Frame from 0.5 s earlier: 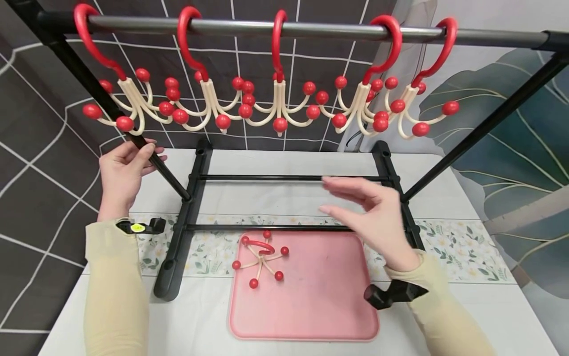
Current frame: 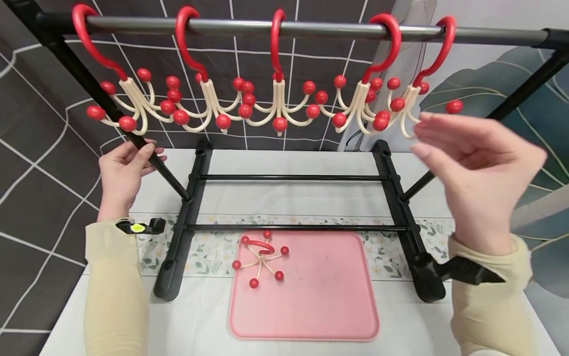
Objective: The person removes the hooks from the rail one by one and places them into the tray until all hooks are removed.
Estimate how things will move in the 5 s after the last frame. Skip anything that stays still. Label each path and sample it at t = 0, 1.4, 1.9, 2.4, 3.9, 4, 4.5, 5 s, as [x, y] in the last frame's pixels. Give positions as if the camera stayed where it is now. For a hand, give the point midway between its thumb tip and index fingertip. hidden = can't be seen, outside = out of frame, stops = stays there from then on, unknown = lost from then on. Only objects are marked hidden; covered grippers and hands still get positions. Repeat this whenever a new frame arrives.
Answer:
red and cream multi-prong hook: [412, 95] [412, 93] [449, 78] hidden [301, 254] stops
right hand: [431, 132] [457, 46] [505, 28] unknown

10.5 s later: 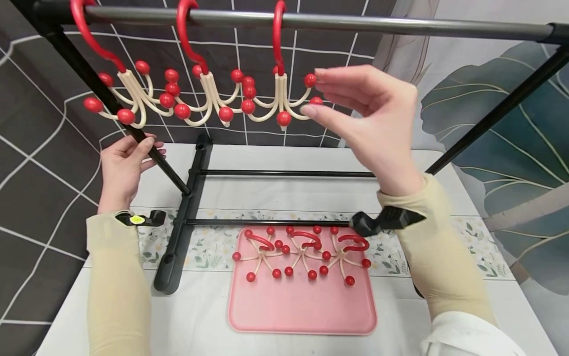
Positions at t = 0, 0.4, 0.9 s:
right hand: [318, 91] [277, 54] [281, 43]

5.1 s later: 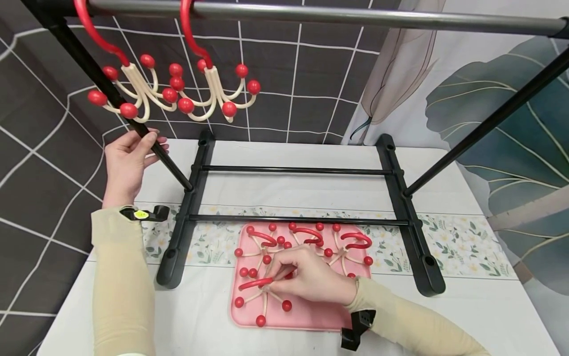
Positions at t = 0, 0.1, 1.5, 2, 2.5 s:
right hand: [270, 288] [271, 289] [304, 182] [282, 117] [233, 60]

